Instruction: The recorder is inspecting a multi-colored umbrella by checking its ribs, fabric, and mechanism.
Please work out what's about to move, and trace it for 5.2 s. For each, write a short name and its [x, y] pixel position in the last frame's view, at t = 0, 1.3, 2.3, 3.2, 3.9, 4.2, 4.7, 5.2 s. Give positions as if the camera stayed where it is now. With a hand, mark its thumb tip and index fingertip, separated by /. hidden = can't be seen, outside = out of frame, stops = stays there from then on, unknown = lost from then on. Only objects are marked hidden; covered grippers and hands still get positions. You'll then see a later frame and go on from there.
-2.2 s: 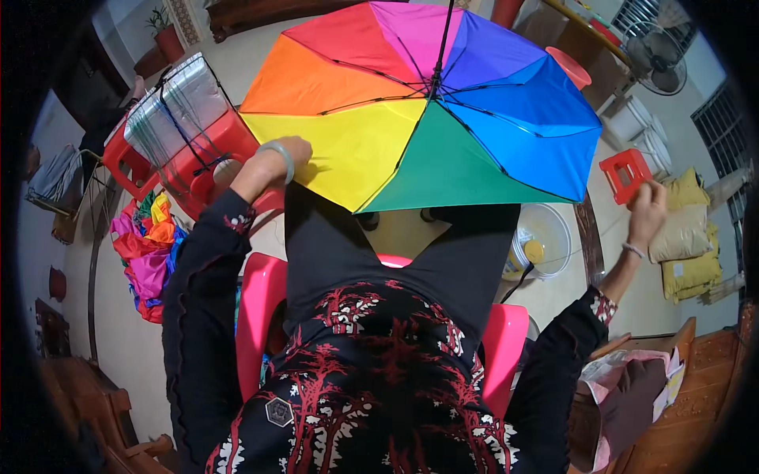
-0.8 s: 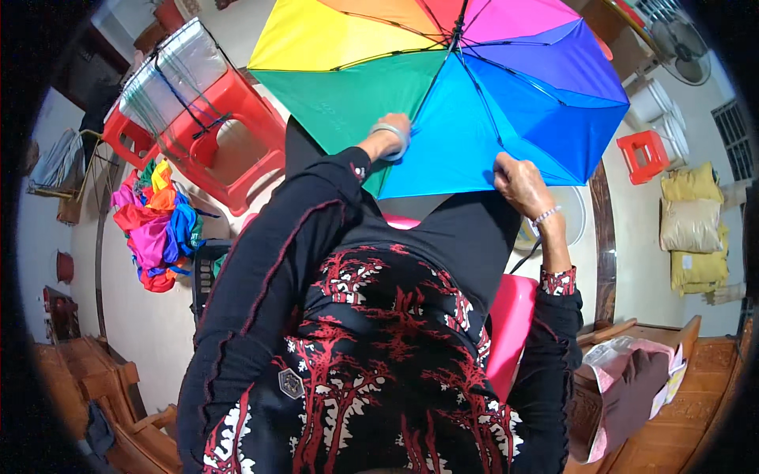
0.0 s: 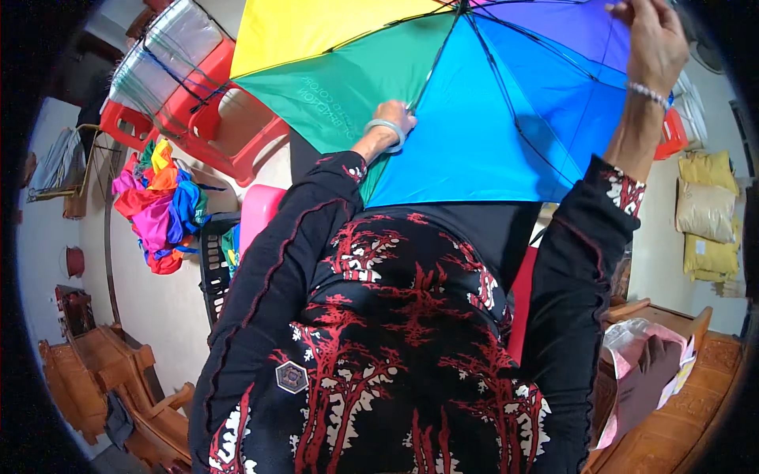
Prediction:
rainbow umbrella: [460, 19] [449, 12] [441, 1] [449, 18] [428, 51] [427, 73] stops
left hand: [411, 120]/[403, 119] [355, 46]/[347, 47] [411, 99]/[410, 104] [400, 112]/[395, 111] [401, 113]/[397, 117] [392, 108]/[392, 118] stops
right hand: outside [636, 146]/[638, 141] [579, 155]/[583, 158] outside [496, 52]/[496, 48] [421, 103]/[421, 102] [409, 117]/[410, 112] [405, 120]/[407, 116]

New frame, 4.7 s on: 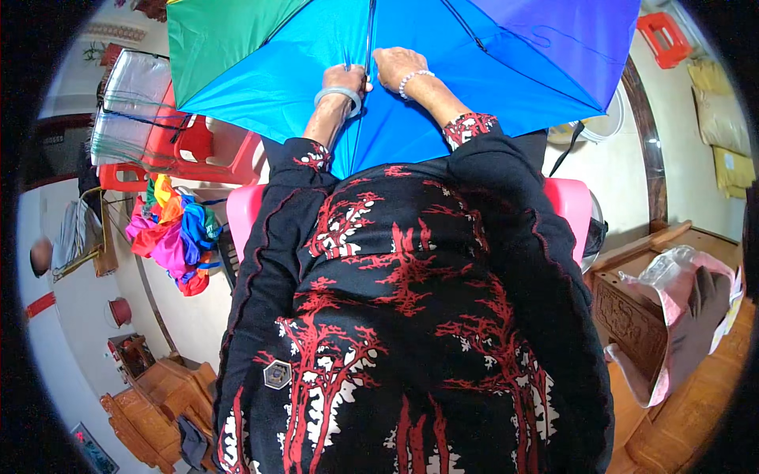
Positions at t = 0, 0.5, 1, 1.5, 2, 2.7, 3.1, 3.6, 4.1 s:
rainbow umbrella: [385, 24] [384, 20] [387, 19] [387, 21] [386, 22] [389, 18] [389, 19] [388, 19] [385, 5]
left hand: [361, 70]/[366, 77] [362, 70]/[367, 78] [364, 69]/[365, 74] [365, 70]/[361, 78] [347, 71]/[356, 78] [348, 70]/[354, 75] [344, 71]/[351, 76] [349, 69]/[355, 76] [361, 69]/[367, 75]

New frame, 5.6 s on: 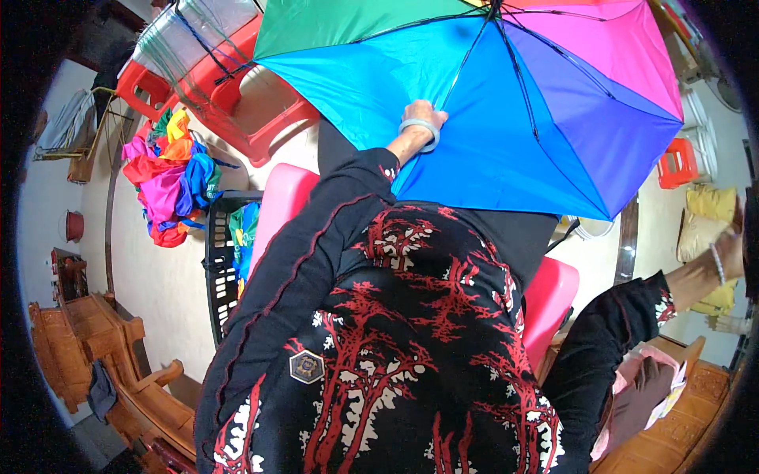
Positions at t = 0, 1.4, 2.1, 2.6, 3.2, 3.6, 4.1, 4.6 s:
rainbow umbrella: [490, 20] [499, 18] [500, 19] [475, 16] [493, 23] stops
sewing needle with thread: hidden hidden hidden hidden hidden outside [509, 39] [445, 114]
left hand: [440, 118]/[432, 117] [451, 116]/[446, 118] [453, 118]/[448, 119] [434, 113]/[429, 121] [445, 119]/[442, 126] [453, 116]/[448, 122] [443, 112]/[441, 123] [431, 109]/[429, 117]

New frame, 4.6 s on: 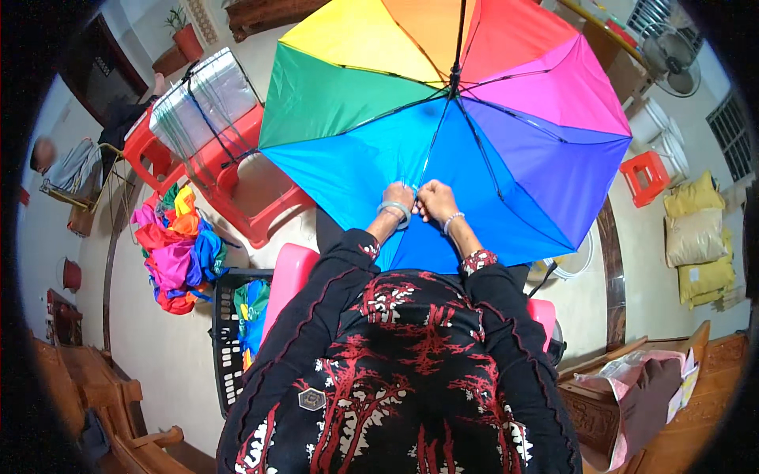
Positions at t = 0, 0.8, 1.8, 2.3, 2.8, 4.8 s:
rainbow umbrella: [452, 97] [456, 97] [458, 96] [465, 107] [472, 103] [451, 95]
sewing needle with thread: [419, 190] hidden hidden hidden [477, 199] hidden
left hand: [407, 187]/[407, 194] [421, 194]/[419, 198] [417, 198]/[411, 195] [345, 116]/[344, 117] [404, 166]/[402, 161] [353, 109]/[354, 106]
right hand: [419, 191]/[420, 194] [427, 194]/[428, 200] [450, 194]/[450, 196] [572, 180]/[570, 181] [484, 210]/[485, 208] [623, 189]/[619, 192]

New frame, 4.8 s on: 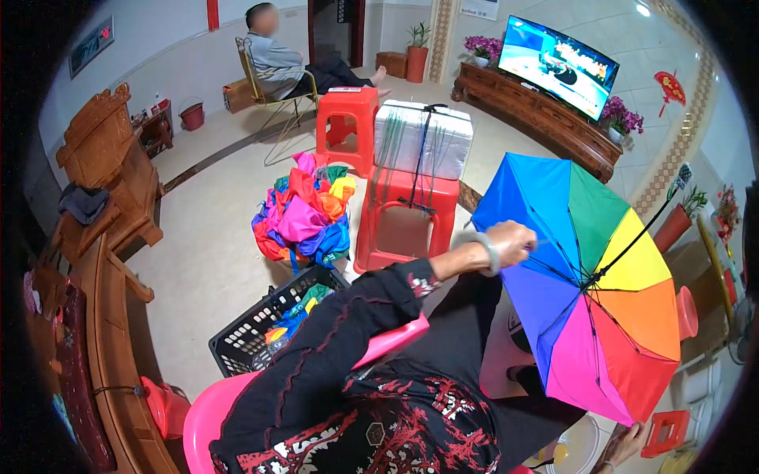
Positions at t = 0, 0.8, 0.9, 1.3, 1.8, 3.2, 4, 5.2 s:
rainbow umbrella: [585, 288] [579, 284] [581, 287] [578, 281] [580, 278] [540, 316] [572, 281] [553, 305]
left hand: [524, 252]/[525, 250] [534, 316]/[534, 314] [538, 326]/[536, 325] [520, 336]/[524, 328] [522, 340]/[519, 335] [500, 342]/[495, 342] [502, 341]/[501, 334] [500, 334]/[499, 338]
right hand: [642, 423]/[637, 425] [600, 406]/[596, 411] [598, 410]/[595, 414] [580, 408]/[578, 411] [566, 421]/[567, 425] [601, 339]/[595, 342] [605, 345]/[605, 344] [512, 343]/[509, 341]

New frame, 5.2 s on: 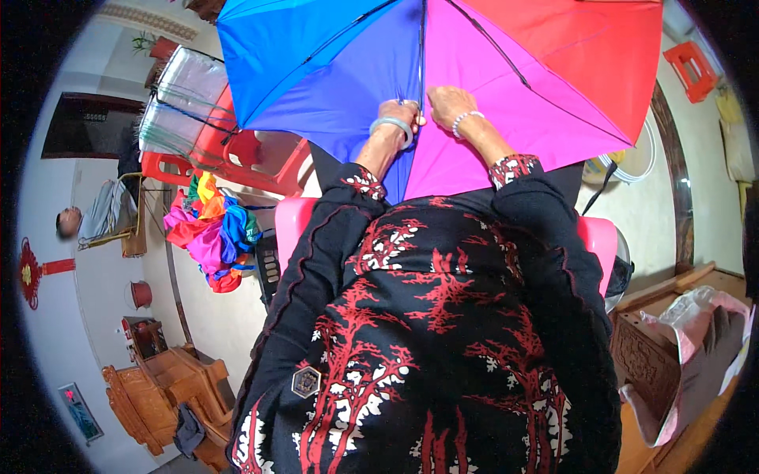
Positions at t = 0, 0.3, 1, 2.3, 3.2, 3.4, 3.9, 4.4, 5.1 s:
rainbow umbrella: [427, 30] outside outside [424, 59] [429, 54] stops
left hand: [417, 106]/[421, 110] [430, 118]/[424, 113] [430, 119]/[423, 114] [407, 101]/[413, 107] [401, 100]/[406, 106] [402, 99]/[406, 105] [405, 100]/[411, 108] [401, 100]/[407, 107] [415, 101]/[422, 110]
right hand: [439, 99]/[437, 100] [444, 106]/[444, 101] [445, 103]/[445, 100] [424, 93]/[426, 94] stops

